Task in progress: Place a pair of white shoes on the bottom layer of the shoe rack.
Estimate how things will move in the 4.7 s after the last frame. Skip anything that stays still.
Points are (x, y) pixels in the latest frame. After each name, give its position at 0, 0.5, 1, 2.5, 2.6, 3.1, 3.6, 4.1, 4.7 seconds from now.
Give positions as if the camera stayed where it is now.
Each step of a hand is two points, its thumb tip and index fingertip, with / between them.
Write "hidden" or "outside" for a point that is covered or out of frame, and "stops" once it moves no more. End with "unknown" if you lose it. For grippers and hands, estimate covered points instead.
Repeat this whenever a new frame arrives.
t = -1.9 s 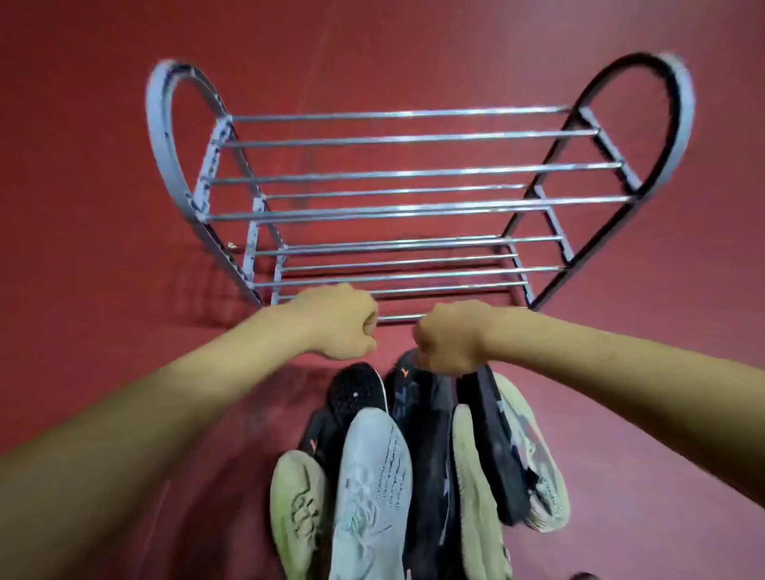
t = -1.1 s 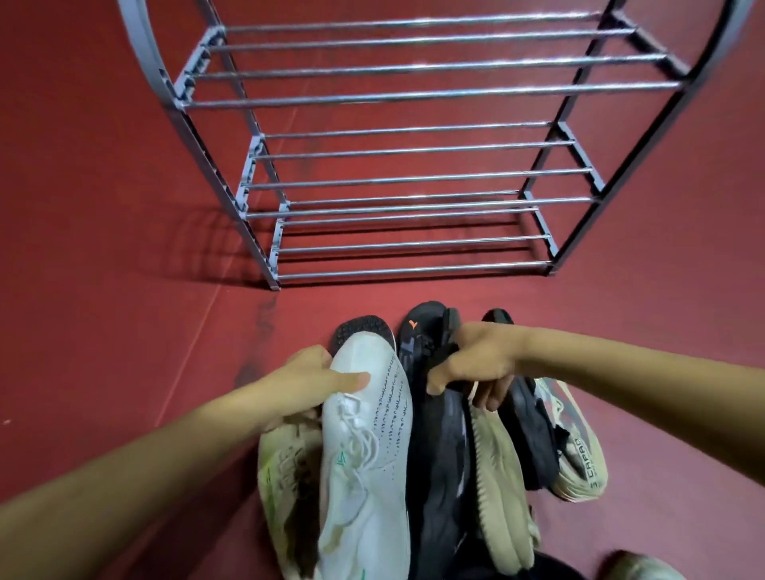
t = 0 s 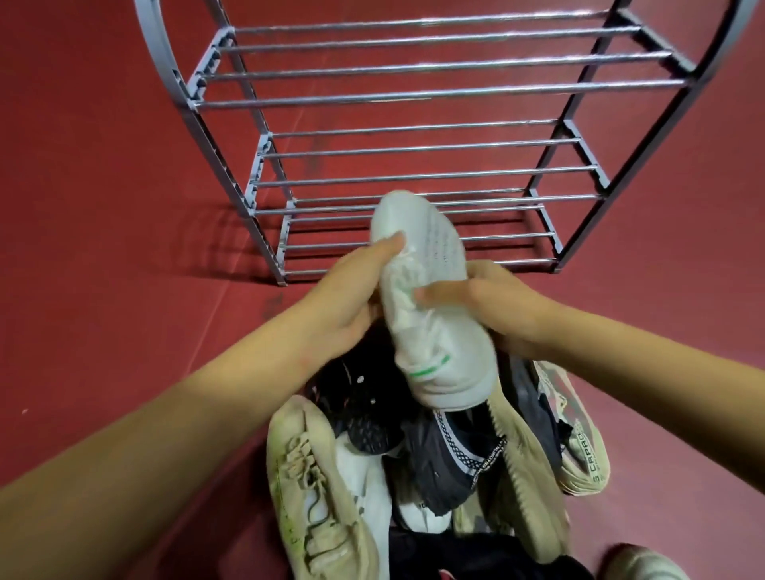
white sneaker with green heel stripe: (430, 299) (618, 319) (513, 317) (462, 319) (462, 327) (461, 318) (448, 309) (457, 309) (509, 308)
white sneaker with black lettering (left foot): (365, 496) (365, 496) (365, 496) (365, 496) (337, 549) (295, 377) (367, 327) (385, 359) (302, 371)
beige sneaker with lime side stripe: (317, 493) (317, 493) (317, 493) (263, 531) (274, 523) stops
left hand: (402, 242)/(413, 249) (400, 335)/(367, 311) (312, 295)/(316, 297) (322, 484)/(298, 511) (329, 499)/(293, 515) (257, 324)/(232, 318) (310, 263)/(331, 267) (402, 375)/(383, 326) (301, 393)/(313, 371)
right hand: (415, 298)/(409, 292) (607, 314)/(606, 318) (496, 291)/(493, 317) (474, 304)/(461, 289) (474, 310)/(461, 297) (473, 305)/(458, 295) (462, 302)/(445, 287) (467, 318)/(449, 294) (528, 314)/(507, 290)

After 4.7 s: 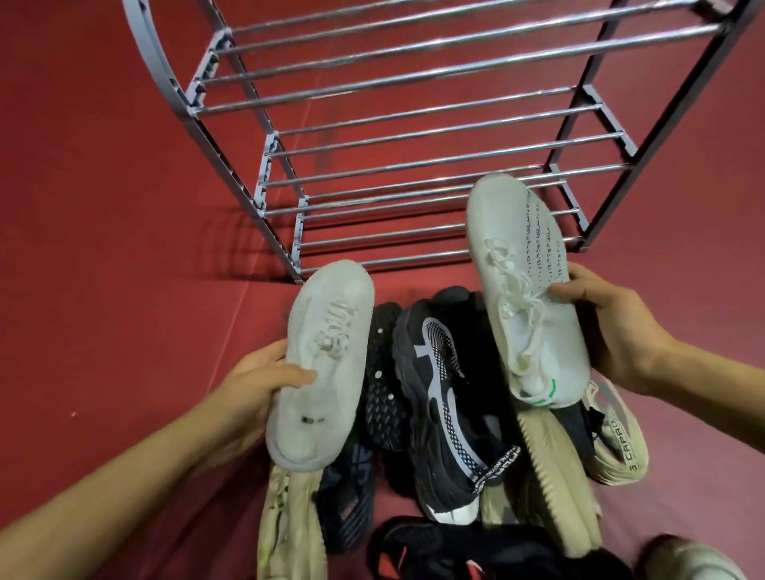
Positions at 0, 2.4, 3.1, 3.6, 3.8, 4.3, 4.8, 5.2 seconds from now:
white sneaker with green heel stripe: (526, 289) (516, 334) (532, 349) (609, 284) (621, 292) (610, 298) (602, 304) (578, 301)
white sneaker with black lettering (left foot): (320, 364) (301, 411) stops
white sneaker with black lettering (right foot): (452, 514) (430, 403) (432, 420) (351, 385) (319, 378) (402, 357) stops
black sneaker with red heel tab: (496, 553) (496, 553) (496, 553) (496, 553) (496, 553) outside (485, 543) (415, 443)
left hand: (324, 384)/(334, 362) (385, 479)/(362, 506) (432, 438)/(411, 431) (321, 378)/(309, 409) (313, 373)/(282, 407) (512, 559)/(470, 527) (397, 557)/(418, 505) (312, 436)/(352, 392)
right hand: (551, 294)/(527, 271) (540, 338)/(514, 320) (554, 350)/(541, 336) (631, 274)/(608, 274) (644, 282)/(622, 282) (631, 289)/(606, 289) (620, 298)/(596, 300) (599, 293)/(576, 296)

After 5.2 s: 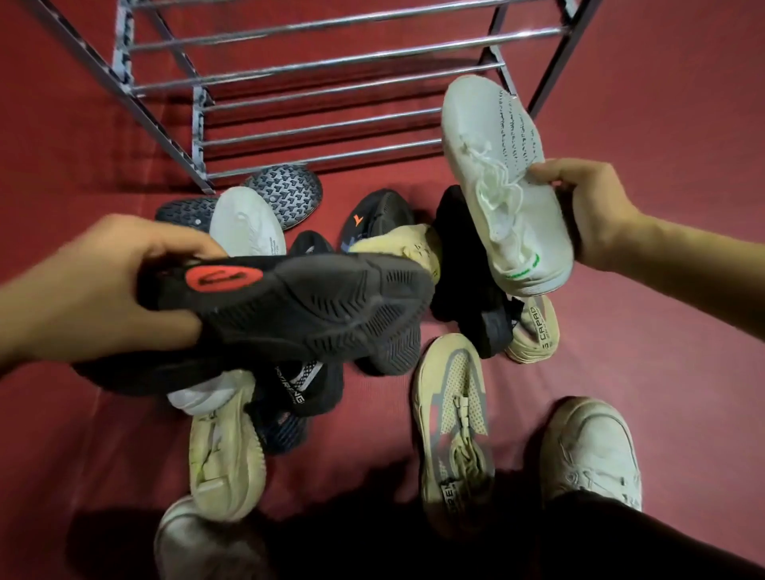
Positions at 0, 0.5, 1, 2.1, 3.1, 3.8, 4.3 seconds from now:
white sneaker with green heel stripe: (506, 185) hidden hidden hidden hidden (459, 208) (457, 217)
white sneaker with black lettering (left foot): (201, 395) (201, 395) hidden (269, 295) hidden (253, 330) (237, 307)
white sneaker with black lettering (right foot): (245, 225) (245, 225) (245, 225) (245, 225) (245, 225) (245, 225) (284, 235)
black sneaker with red heel tab: (281, 313) (334, 298) (377, 285) stops
beige sneaker with lime side stripe: (226, 452) (226, 452) (226, 452) hidden (233, 381) stops

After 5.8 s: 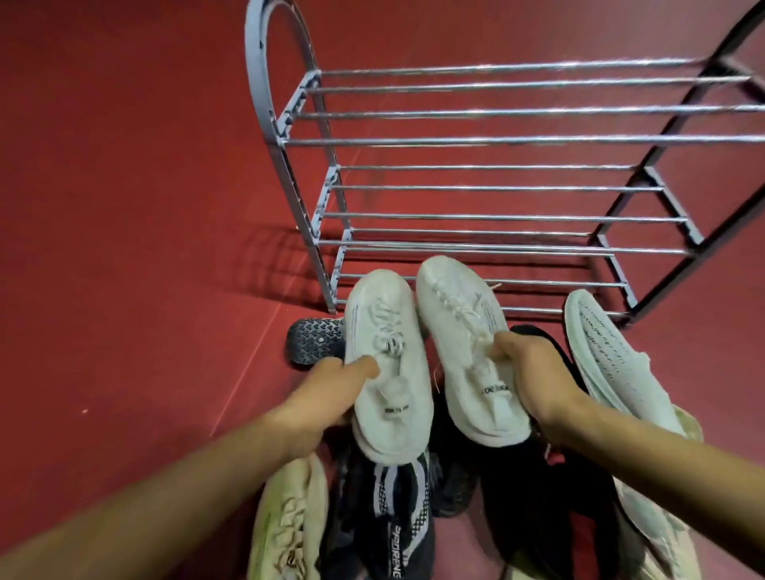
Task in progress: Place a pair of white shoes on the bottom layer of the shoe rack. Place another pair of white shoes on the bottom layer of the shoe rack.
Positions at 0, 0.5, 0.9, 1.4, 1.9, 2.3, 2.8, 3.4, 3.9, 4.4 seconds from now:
white sneaker with green heel stripe: (622, 383) (622, 383) (622, 383) (622, 383) (622, 383) (622, 383) (622, 383) (622, 383) (622, 383) (646, 420)
white sneaker with black treaded sole: (318, 341) (318, 341) (318, 341) (318, 341) (318, 341) (318, 341) (318, 341) (388, 330) (413, 400) (433, 405)
white sneaker with black lettering (left foot): (387, 365) (379, 258) (372, 266) (363, 246) (366, 248) (366, 245) (369, 248) stops
white sneaker with black lettering (right foot): (471, 349) (441, 280) (435, 274) (413, 247) (415, 242) (417, 247) (417, 256) stops
left hand: (378, 371)/(382, 380) (373, 268)/(372, 276) (380, 267)/(344, 278) (379, 289)/(362, 277) (368, 280)/(359, 277) (375, 284)/(351, 269) (363, 294)/(344, 275) (368, 372)/(351, 341) (408, 443)/(394, 397) (440, 445)/(407, 423)
right hand: (480, 356)/(493, 378) (452, 288)/(446, 289) (426, 300)/(462, 276) (400, 273)/(416, 274) (402, 277)/(411, 280) (400, 287)/(422, 288) (485, 328)/(479, 319) (408, 306)/(431, 338) (453, 394)/(452, 384) (671, 455)/(667, 427)

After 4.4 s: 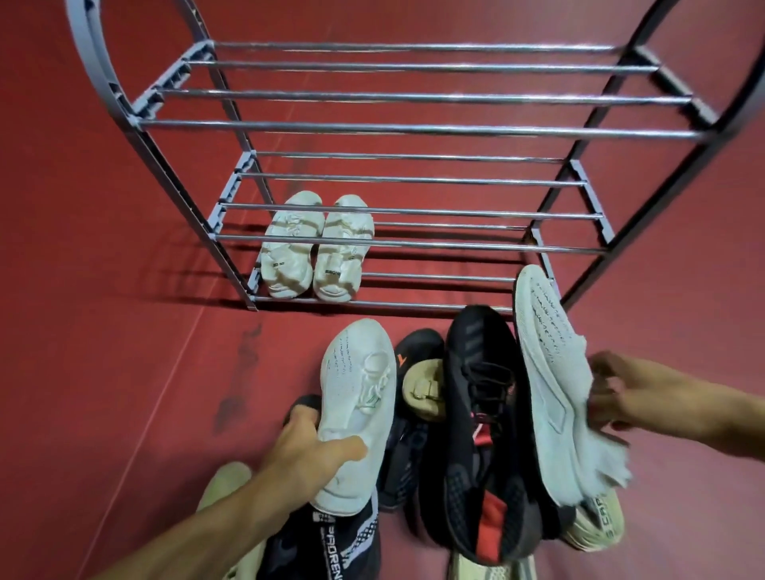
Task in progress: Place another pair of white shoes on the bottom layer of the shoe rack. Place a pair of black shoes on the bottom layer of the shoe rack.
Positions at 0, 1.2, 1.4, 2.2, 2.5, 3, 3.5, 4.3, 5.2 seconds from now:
white sneaker with green heel stripe: (564, 389) (517, 308) (491, 272) (459, 254) (447, 257) (443, 255) (446, 249) stops
white sneaker with black treaded sole: (355, 409) (412, 268) (408, 261) (400, 248) stops
black sneaker with red heel tab: (486, 433) (486, 433) (486, 433) (486, 433) (486, 433) (486, 433) (486, 433) (478, 433) (496, 413)
left hand: (367, 449)/(336, 429) (422, 269)/(408, 278) (429, 246)/(394, 262) (398, 268)/(393, 283) (402, 277)/(378, 281) (394, 276)/(389, 270) (397, 274)/(391, 272) (468, 469)/(452, 464) (278, 455)/(249, 456)
right hand: (585, 421)/(582, 393) (536, 293)/(547, 296) (505, 264)/(512, 265) (487, 264)/(485, 274) (455, 304)/(467, 296) (463, 286)/(463, 292) (461, 285)/(469, 283) (496, 403)/(565, 432) (501, 399)/(514, 426)

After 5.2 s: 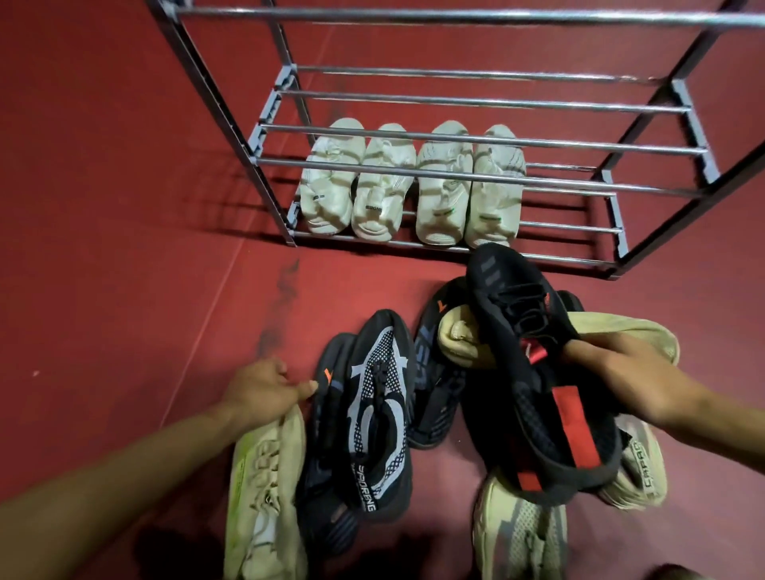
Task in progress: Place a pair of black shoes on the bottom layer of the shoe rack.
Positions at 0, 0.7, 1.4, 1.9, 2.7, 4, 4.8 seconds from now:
black sneaker with red heel tab: (541, 365) (618, 378) (631, 352) (628, 340) (581, 273) (584, 228) (592, 213)
black sneaker with red heel tab: (508, 448) (508, 448) (508, 448) (533, 422) (484, 278) (545, 203) (551, 202)
black and blue shoe with orange marks: (327, 448) (307, 372) (287, 308) stops
left hand: (315, 384)/(288, 383) (288, 321)/(269, 332) (383, 295)/(383, 276) (553, 449)/(514, 456) (479, 293)/(442, 318) (548, 229)/(515, 258) (548, 225)/(527, 252)
right hand: (551, 350)/(560, 379) (634, 364)/(641, 392) (663, 338)/(685, 372) (664, 329)/(688, 372) (622, 257)/(620, 278) (628, 270)/(622, 273) (579, 280)/(601, 253)

